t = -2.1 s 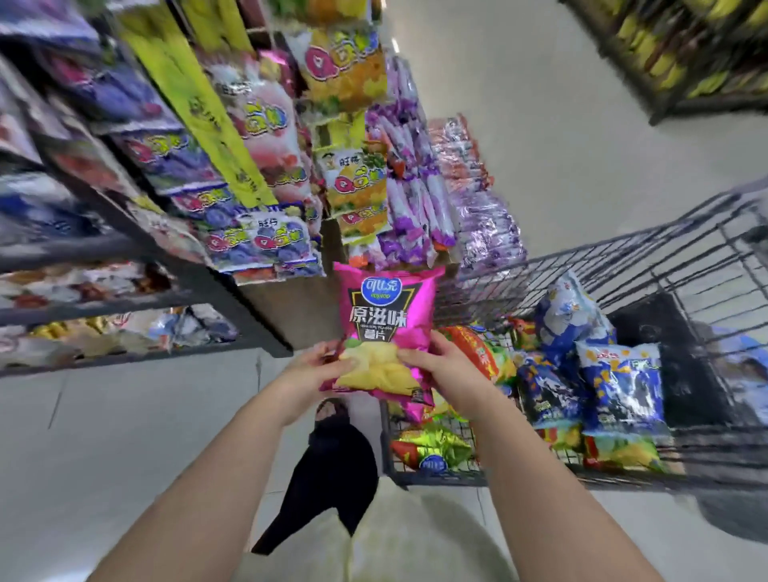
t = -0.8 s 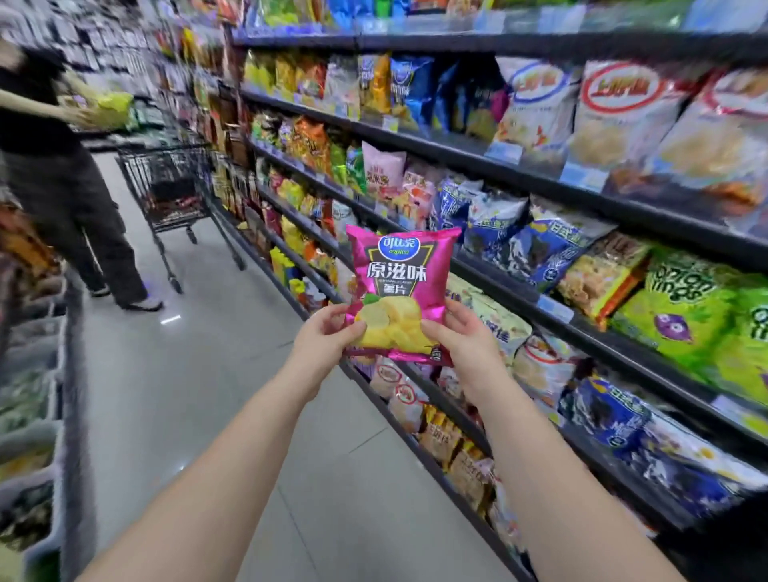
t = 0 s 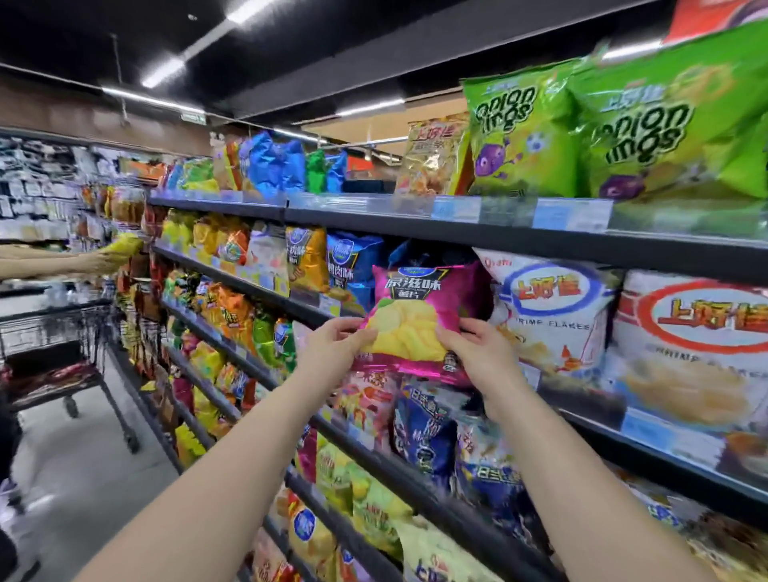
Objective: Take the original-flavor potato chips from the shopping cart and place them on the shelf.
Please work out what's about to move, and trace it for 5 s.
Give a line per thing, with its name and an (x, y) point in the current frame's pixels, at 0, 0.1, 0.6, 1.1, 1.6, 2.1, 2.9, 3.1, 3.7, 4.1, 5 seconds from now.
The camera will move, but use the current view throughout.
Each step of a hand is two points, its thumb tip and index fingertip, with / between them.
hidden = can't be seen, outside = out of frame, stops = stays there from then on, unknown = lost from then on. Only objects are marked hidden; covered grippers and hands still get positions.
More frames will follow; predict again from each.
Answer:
pink potato chip bag: (416, 318) (425, 310) (460, 299) (475, 301) (483, 300) (475, 297) (468, 297) (468, 297) hidden hidden hidden
left hand: (378, 327)/(369, 324) (386, 314)/(378, 308) (403, 304)/(407, 278) (423, 305)/(415, 284) (425, 302)/(415, 280) (416, 304)/(429, 283) (501, 415)/(514, 397) (595, 531)/(618, 515) unknown
right hand: (433, 325)/(450, 314) (436, 312)/(454, 305) (431, 303)/(460, 284) (435, 318)/(464, 295) (441, 317)/(476, 297) (430, 312)/(438, 282) (519, 432)/(525, 415) (628, 581)/(643, 553) unknown

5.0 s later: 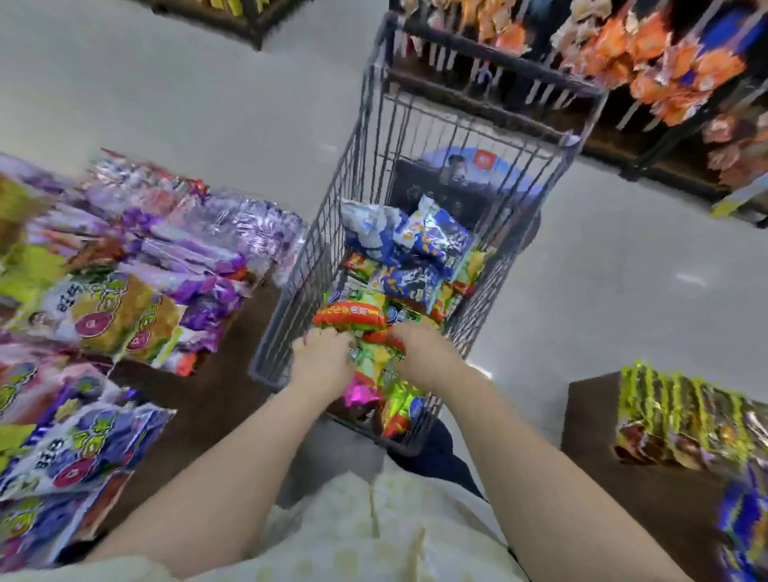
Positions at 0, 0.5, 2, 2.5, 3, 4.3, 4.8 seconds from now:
pink potato chip bag: (361, 391) (342, 381) (347, 336) (327, 396) outside hidden hidden
left hand: (346, 358)/(352, 341) (330, 370)/(320, 356) (344, 363)/(296, 353) (373, 444)/(333, 442) outside unknown
right hand: (398, 359)/(387, 334) (367, 346)/(352, 336) (350, 280)/(345, 281) (313, 335)/(301, 333) outside unknown

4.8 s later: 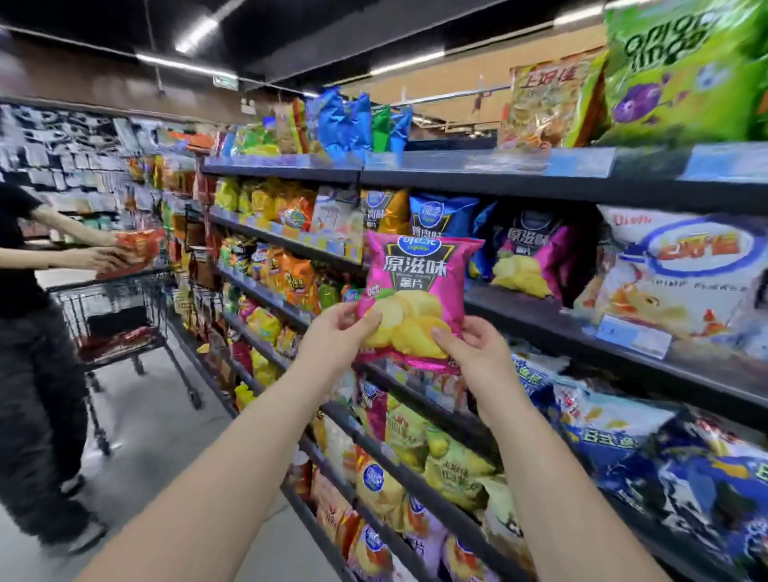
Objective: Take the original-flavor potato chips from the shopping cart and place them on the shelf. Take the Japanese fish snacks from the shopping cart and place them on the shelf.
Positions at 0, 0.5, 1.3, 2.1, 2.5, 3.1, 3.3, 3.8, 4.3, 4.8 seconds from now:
pink potato chip bag: (415, 300) (502, 260) (521, 256) stops
left hand: (377, 307)/(368, 299) (473, 268)/(462, 251) (496, 271)/(491, 238) (531, 369)/(541, 342) outside unknown
right hand: (430, 331)/(445, 324) (516, 268)/(536, 269) (520, 287)/(537, 276) (567, 368)/(580, 350) outside unknown

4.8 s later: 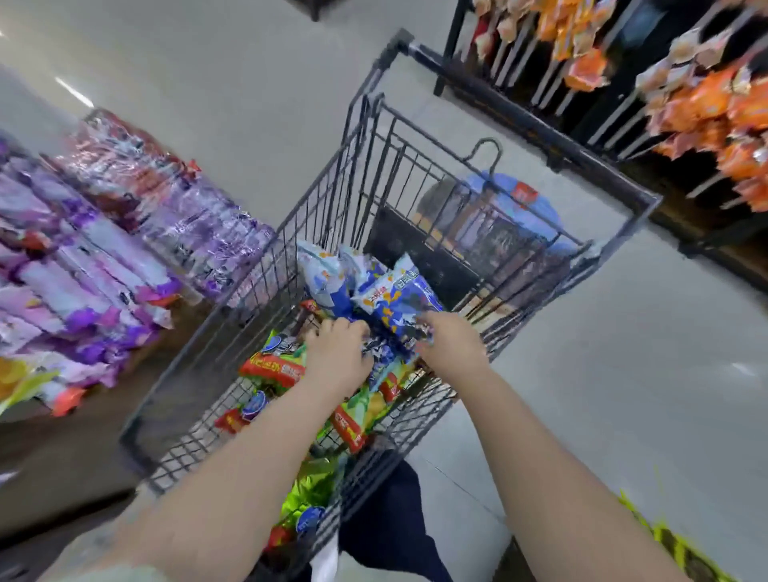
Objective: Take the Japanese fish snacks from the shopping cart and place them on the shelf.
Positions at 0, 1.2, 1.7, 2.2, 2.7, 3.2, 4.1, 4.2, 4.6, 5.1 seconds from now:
blue Japanese fish snack bag: (398, 300) (326, 349) (39, 543) outside hidden hidden hidden hidden hidden hidden
left hand: (371, 350)/(366, 328) (306, 357)/(292, 354) outside outside unknown
right hand: (423, 344)/(421, 326) (353, 367)/(361, 325) outside/(42, 558) outside unknown

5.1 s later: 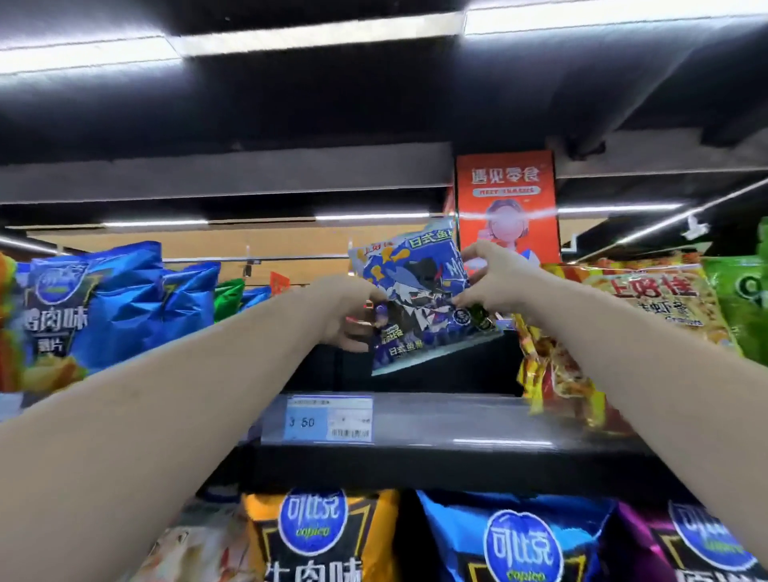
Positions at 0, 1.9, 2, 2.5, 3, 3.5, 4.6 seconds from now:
blue Japanese fish snack bag: (420, 296) (459, 332) (459, 332) (459, 332) (459, 332) hidden hidden
left hand: (383, 302)/(388, 306) (447, 284)/(455, 322) (457, 311)/(454, 312) (456, 289)/(462, 273) (710, 261)/(713, 221) unknown

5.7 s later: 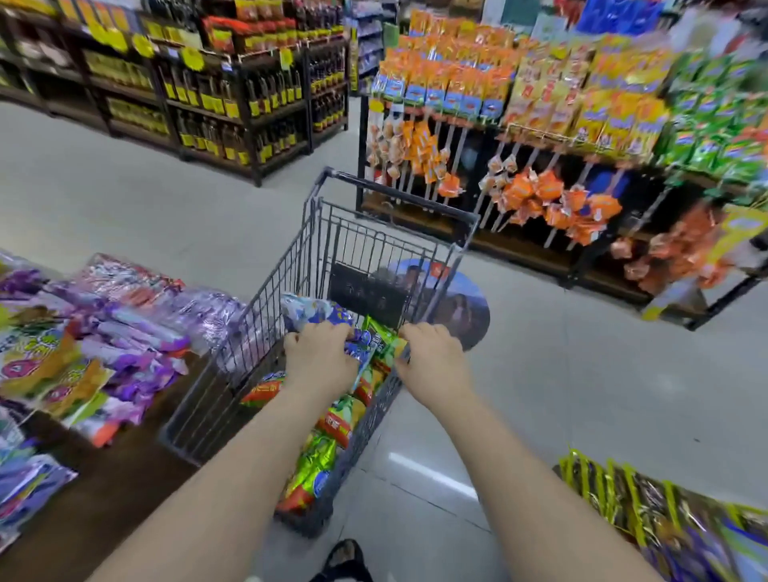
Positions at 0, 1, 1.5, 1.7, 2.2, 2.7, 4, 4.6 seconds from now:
blue Japanese fish snack bag: (310, 313) (310, 292) (316, 299) (307, 305) (235, 391) outside hidden hidden
left hand: (350, 352)/(351, 331) (319, 299)/(302, 304) (303, 309)/(302, 310) (281, 321)/(280, 318) (180, 425)/(178, 427) outside unknown
right hand: (402, 352)/(402, 332) (343, 296)/(337, 292) (342, 297)/(336, 295) (325, 299)/(316, 292) (265, 361)/(250, 365) outside unknown

